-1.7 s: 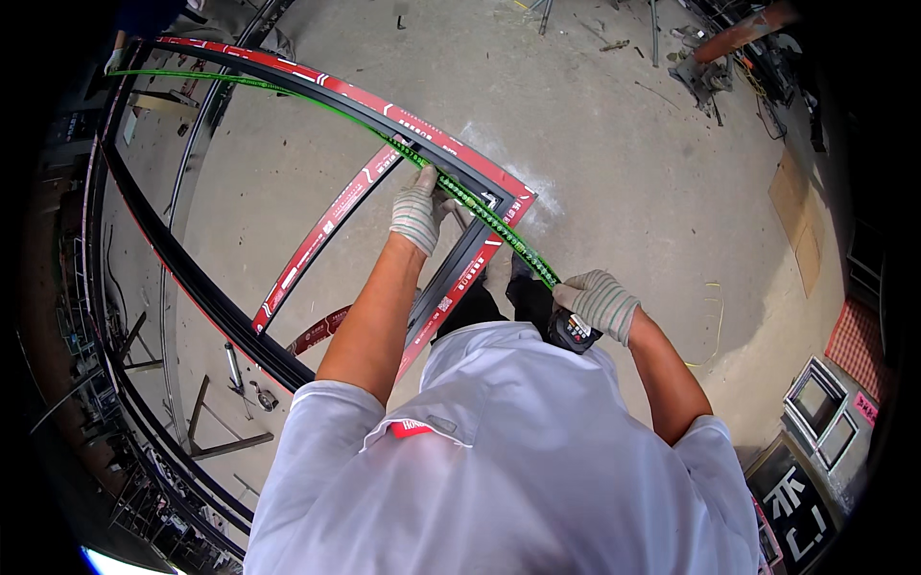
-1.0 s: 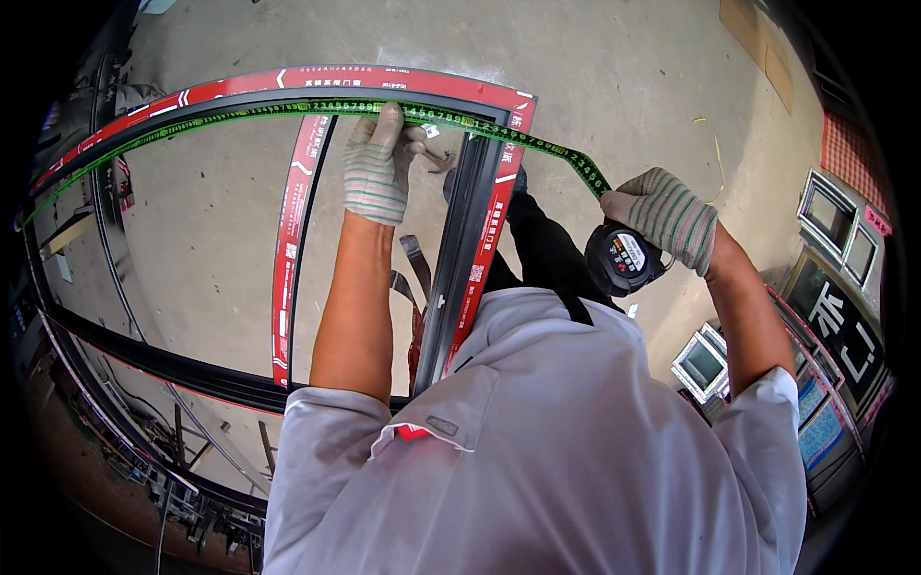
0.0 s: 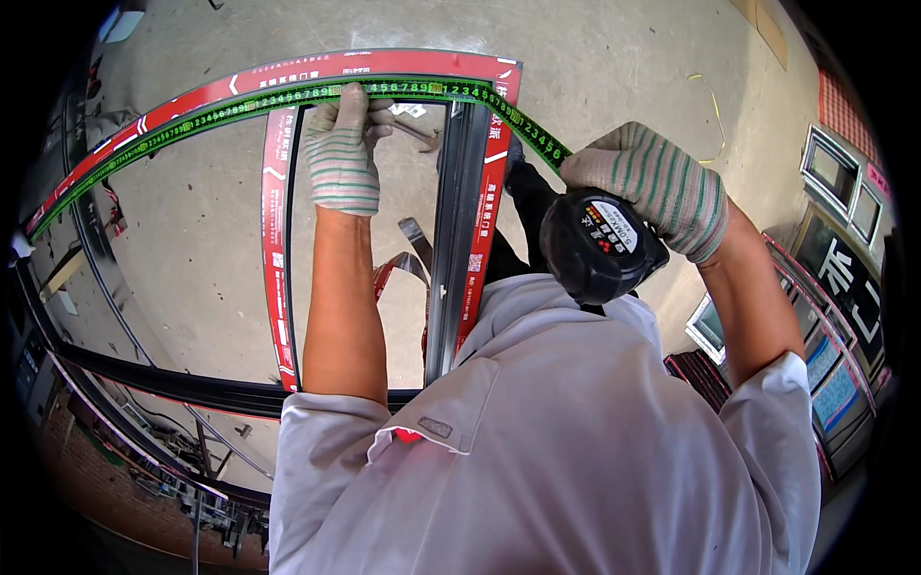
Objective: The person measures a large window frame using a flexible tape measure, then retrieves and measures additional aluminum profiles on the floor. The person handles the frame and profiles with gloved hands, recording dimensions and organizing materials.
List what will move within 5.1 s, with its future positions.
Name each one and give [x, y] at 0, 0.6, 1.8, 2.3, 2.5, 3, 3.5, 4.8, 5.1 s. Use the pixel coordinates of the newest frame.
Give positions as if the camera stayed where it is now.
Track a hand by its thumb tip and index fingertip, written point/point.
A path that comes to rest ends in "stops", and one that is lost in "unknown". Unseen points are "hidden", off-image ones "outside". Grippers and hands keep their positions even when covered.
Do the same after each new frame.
black tape measure with green blade: [602, 244] [588, 244] [571, 254] [567, 256] [563, 257] [561, 258] stops
right hand: [581, 182]/[574, 189] [574, 191]/[558, 179] [552, 177]/[555, 198] [548, 180]/[551, 195] [544, 178]/[549, 199] [546, 180]/[547, 200] [542, 178]/[547, 200] [542, 179]/[548, 205] [543, 180]/[548, 209]

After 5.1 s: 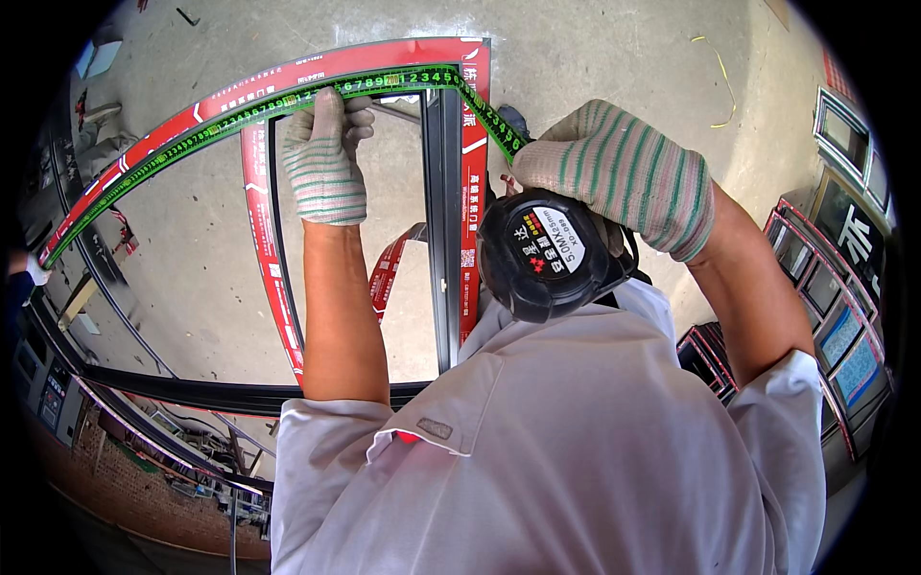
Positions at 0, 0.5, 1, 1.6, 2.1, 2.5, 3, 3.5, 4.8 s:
black tape measure with green blade: [548, 254] [579, 232] [574, 207] [550, 238] [540, 243] [535, 242] [540, 236] [546, 232] [592, 269]
left hand: [329, 93]/[347, 92] [355, 88]/[372, 94] [354, 84]/[374, 99] [339, 89]/[353, 87] [332, 89]/[349, 93] [333, 90]/[351, 91] [333, 90]/[349, 85] [331, 89]/[350, 90] [378, 93]/[399, 111]
right hand: [516, 169]/[531, 197] [542, 157]/[553, 194] [542, 152]/[558, 180] [516, 161]/[540, 194] [511, 161]/[533, 201] [514, 168]/[531, 199] [516, 166]/[532, 201] [516, 158]/[536, 195] [590, 198]/[593, 227]

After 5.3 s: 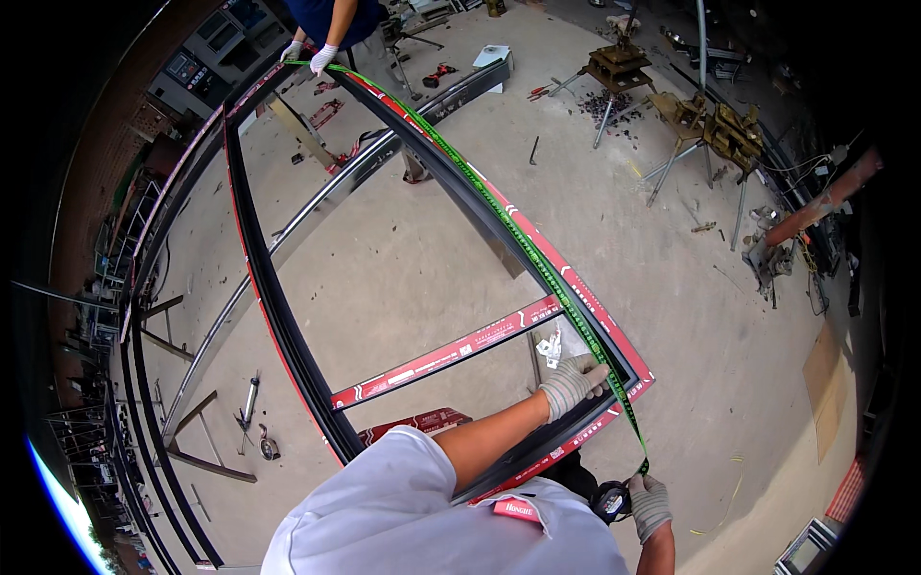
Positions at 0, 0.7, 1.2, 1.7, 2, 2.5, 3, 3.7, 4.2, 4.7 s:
black tape measure with green blade: [612, 500] [612, 497] [589, 520] [537, 559] [503, 568] outside [453, 561] [397, 553] [387, 567] [379, 570]
left hand: [607, 368]/[602, 380] [569, 364]/[571, 376] [514, 408]/[527, 413] [448, 469]/[459, 470] [409, 467]/[420, 469] [413, 508]/[395, 487] [429, 541]/[423, 527] [417, 544]/[410, 541] [425, 548]/[414, 544] [414, 545]/[405, 540]
right hand: [635, 475]/[624, 488] [630, 467]/[622, 480] [575, 487]/[579, 504] [509, 536]/[517, 548] [473, 548]/[481, 559] [430, 559]/[439, 569] [427, 545]/[434, 551] [400, 505]/[418, 506] [367, 485]/[382, 475] [369, 479]/[385, 479]

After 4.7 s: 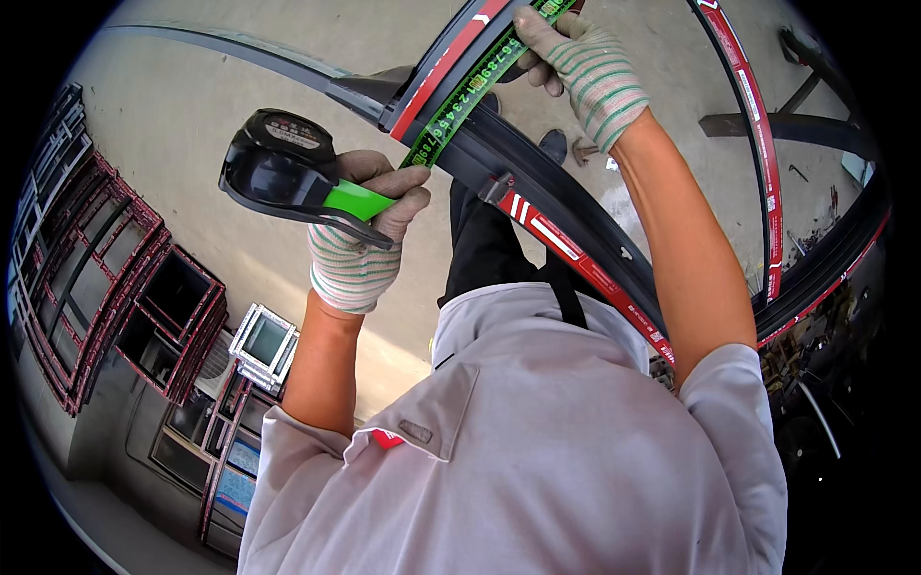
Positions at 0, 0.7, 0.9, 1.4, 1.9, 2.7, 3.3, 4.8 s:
black tape measure with green blade: [285, 168] [276, 145] [275, 141] [277, 125] [279, 126] [276, 122] [284, 124] [284, 121]
left hand: [424, 195]/[423, 172] [420, 179]/[420, 158] [418, 181]/[419, 159] [420, 175]/[425, 157] [419, 174]/[422, 153] [415, 169]/[414, 150] [423, 176]/[415, 157] [427, 174]/[416, 153]
right hand: [518, 13]/[521, 43] [522, 26]/[529, 50] [521, 29]/[528, 52] [510, 47]/[514, 64] [492, 55]/[505, 76] [484, 58]/[503, 84] [492, 56]/[510, 91] [491, 58]/[512, 96]

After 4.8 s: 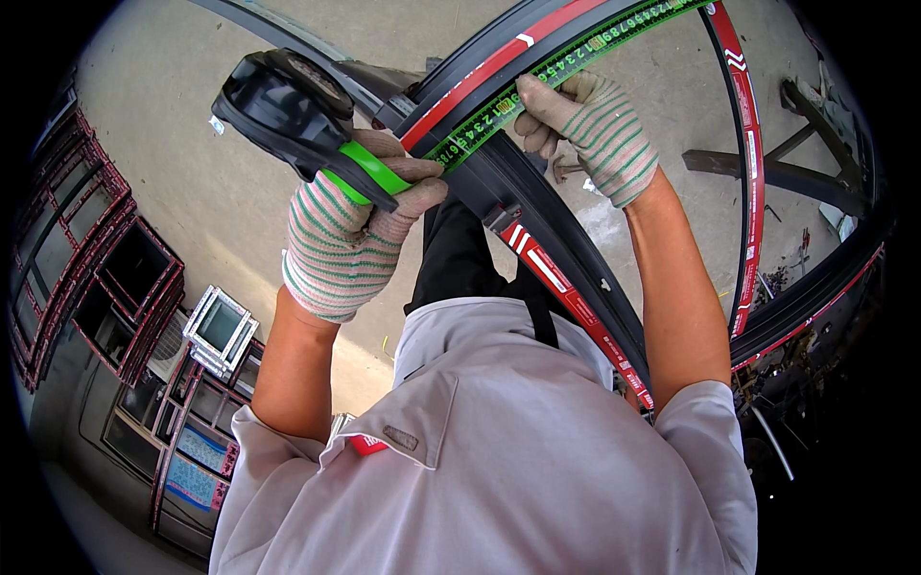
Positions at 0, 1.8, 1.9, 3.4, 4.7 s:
black tape measure with green blade: [285, 109] [433, 57] [446, 58] [612, 390] [529, 490]
left hand: [439, 196]/[430, 172] [455, 194]/[455, 175] [464, 204]/[462, 185] [569, 394]/[574, 386] [624, 376]/[650, 360]
right hand: [522, 80]/[529, 120] [492, 100]/[486, 125] [511, 113]/[500, 133] [621, 367]/[619, 353] [567, 507]/[563, 489]

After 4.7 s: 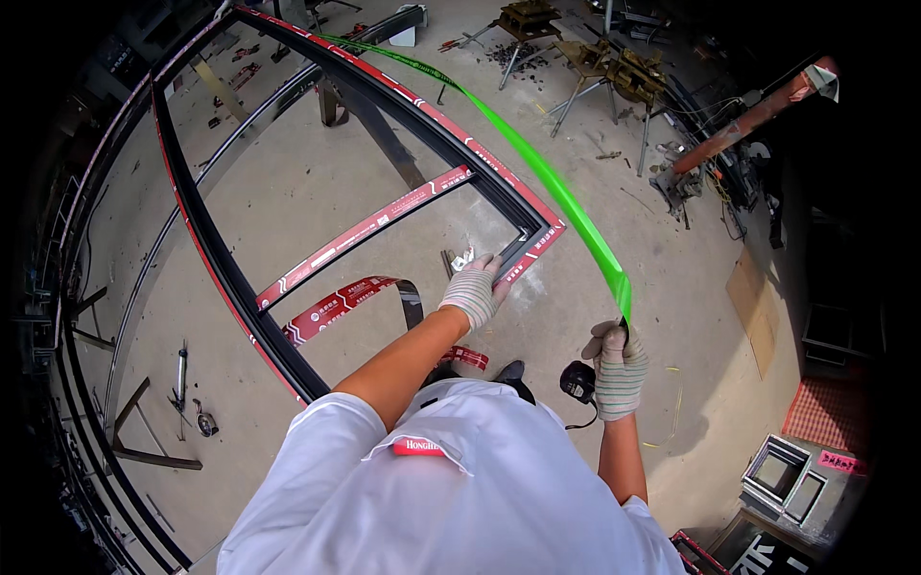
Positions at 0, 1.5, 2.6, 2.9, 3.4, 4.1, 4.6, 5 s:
black tape measure with green blade: [577, 381] [651, 386] [749, 390] [769, 379] [784, 364] [800, 376] [811, 366] [817, 348]
left hand: [509, 285]/[500, 259] [681, 301]/[673, 309] [704, 236]/[700, 241] [716, 226]/[713, 231] [690, 175]/[689, 179] [729, 208]/[728, 211] [742, 214]/[741, 218] [733, 202]/[731, 205]
right hand: [613, 329]/[596, 335] [658, 335]/[644, 344] [744, 371]/[739, 375] [769, 355]/[766, 364] [782, 341]/[780, 348] [806, 352]/[803, 357] [811, 347]/[809, 353] [811, 334]/[810, 340]

